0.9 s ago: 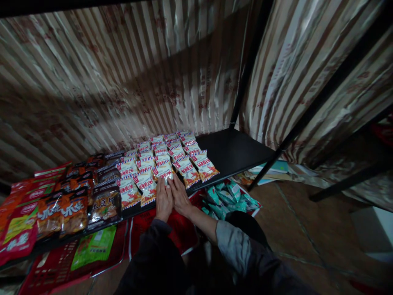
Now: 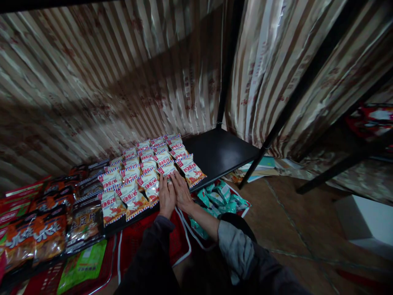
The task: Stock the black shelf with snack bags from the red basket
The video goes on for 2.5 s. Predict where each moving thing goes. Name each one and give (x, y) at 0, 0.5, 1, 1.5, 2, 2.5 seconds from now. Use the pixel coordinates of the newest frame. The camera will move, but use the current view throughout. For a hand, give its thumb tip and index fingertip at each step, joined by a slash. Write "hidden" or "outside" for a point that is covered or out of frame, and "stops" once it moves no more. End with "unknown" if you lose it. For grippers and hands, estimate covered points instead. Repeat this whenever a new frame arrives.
left hand: (169, 183)/(167, 175) (188, 188)/(188, 176) (191, 187)/(191, 176) (192, 187)/(192, 176) (193, 192)/(193, 180) (206, 253)/(205, 237)
right hand: (170, 188)/(170, 175) (194, 173)/(195, 161) (191, 172)/(192, 161) (192, 171)/(191, 161) (193, 177)/(192, 164) (210, 234)/(204, 227)

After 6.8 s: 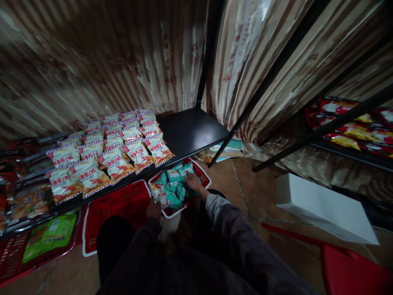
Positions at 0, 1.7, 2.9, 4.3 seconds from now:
white and orange snack bag with striped edges: (158, 193) (152, 196) (141, 187) (143, 191)
left hand: (158, 202)/(155, 197) (137, 186)/(139, 187) (116, 176)/(120, 178) (121, 173)/(122, 174)

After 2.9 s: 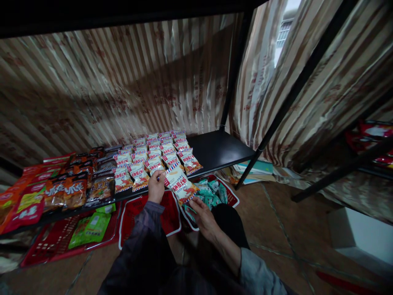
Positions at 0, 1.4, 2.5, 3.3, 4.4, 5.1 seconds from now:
left hand: (164, 173)/(166, 176) (168, 171)/(167, 173) (172, 172)/(169, 176) (168, 169)/(173, 171) (165, 167)/(165, 171) (173, 172)/(173, 173)
right hand: (190, 201)/(191, 200) (191, 197)/(194, 196) (192, 195)/(197, 196) (196, 200)/(192, 199) (192, 194)/(196, 197) (194, 193)/(198, 197)

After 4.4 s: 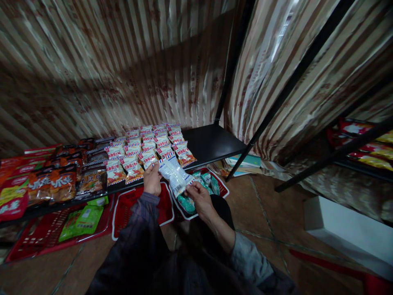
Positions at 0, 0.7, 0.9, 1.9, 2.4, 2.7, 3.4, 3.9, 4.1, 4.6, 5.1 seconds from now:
white and orange snack bag with striped edges: (176, 176) (181, 172) (181, 170) (181, 178) (181, 178) (178, 174) (187, 171) (175, 182) (173, 180) (172, 182) (167, 191)
left hand: (160, 159)/(160, 163) (168, 164)/(168, 165) (178, 171)/(176, 169) (180, 181)/(177, 176) (181, 181)/(177, 175) (180, 181)/(172, 170) (173, 176)/(171, 172) (169, 167)/(169, 168) (165, 166)/(165, 168) (165, 167)/(164, 168) (165, 176)/(164, 178)
right hand: (187, 186)/(190, 188) (189, 184)/(192, 188) (189, 184)/(193, 189) (187, 177)/(187, 174) (191, 179)/(192, 172) (188, 183)/(185, 175) (192, 179)/(190, 173) (183, 187)/(182, 182) (179, 192)/(181, 187) (179, 193)/(179, 188) (175, 195)/(172, 191)

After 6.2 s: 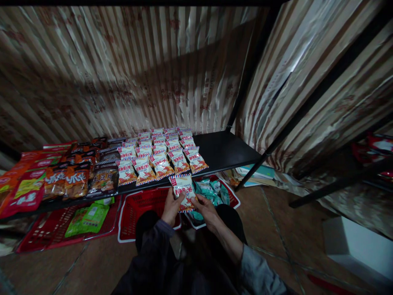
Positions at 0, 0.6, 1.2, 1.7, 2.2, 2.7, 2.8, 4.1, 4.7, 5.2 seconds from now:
white and orange snack bag with striped edges: (183, 192) (183, 189) (184, 186) (188, 178) (193, 174) (188, 179) (187, 179) (182, 181) (173, 183) (164, 169)
left hand: (186, 191)/(181, 186) (187, 194)/(182, 189) (189, 194)/(183, 185) (192, 186)/(185, 178) (198, 181)/(191, 175) (192, 183)/(186, 181) (191, 184)/(185, 181) (182, 182)/(179, 181) (174, 185)/(170, 183) (163, 173)/(161, 171)
right hand: (191, 198)/(188, 194) (190, 195)/(187, 192) (191, 192)/(189, 190) (196, 184)/(192, 180) (200, 180)/(197, 176) (195, 185)/(192, 181) (195, 185)/(191, 182) (187, 188)/(185, 184) (178, 189)/(177, 184) (169, 177)/(168, 171)

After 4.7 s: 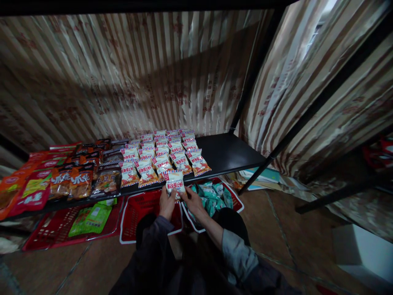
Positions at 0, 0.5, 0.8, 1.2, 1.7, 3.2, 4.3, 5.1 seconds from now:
white and orange snack bag with striped edges: (175, 185) (166, 171) (164, 172) (165, 171) (164, 170) (164, 167) stops
left hand: (176, 188)/(172, 185) (165, 176)/(163, 173) (164, 177)/(161, 174) (164, 177)/(156, 171) (164, 177)/(157, 171) (162, 171)/(156, 163) (163, 171)/(156, 163) (165, 174)/(160, 165)
right hand: (180, 192)/(179, 187) (171, 179)/(170, 173) (171, 179)/(170, 173) (171, 176)/(171, 168) (168, 174)/(170, 165) (167, 170)/(169, 162) (167, 169)/(169, 159) (166, 168)/(169, 159)

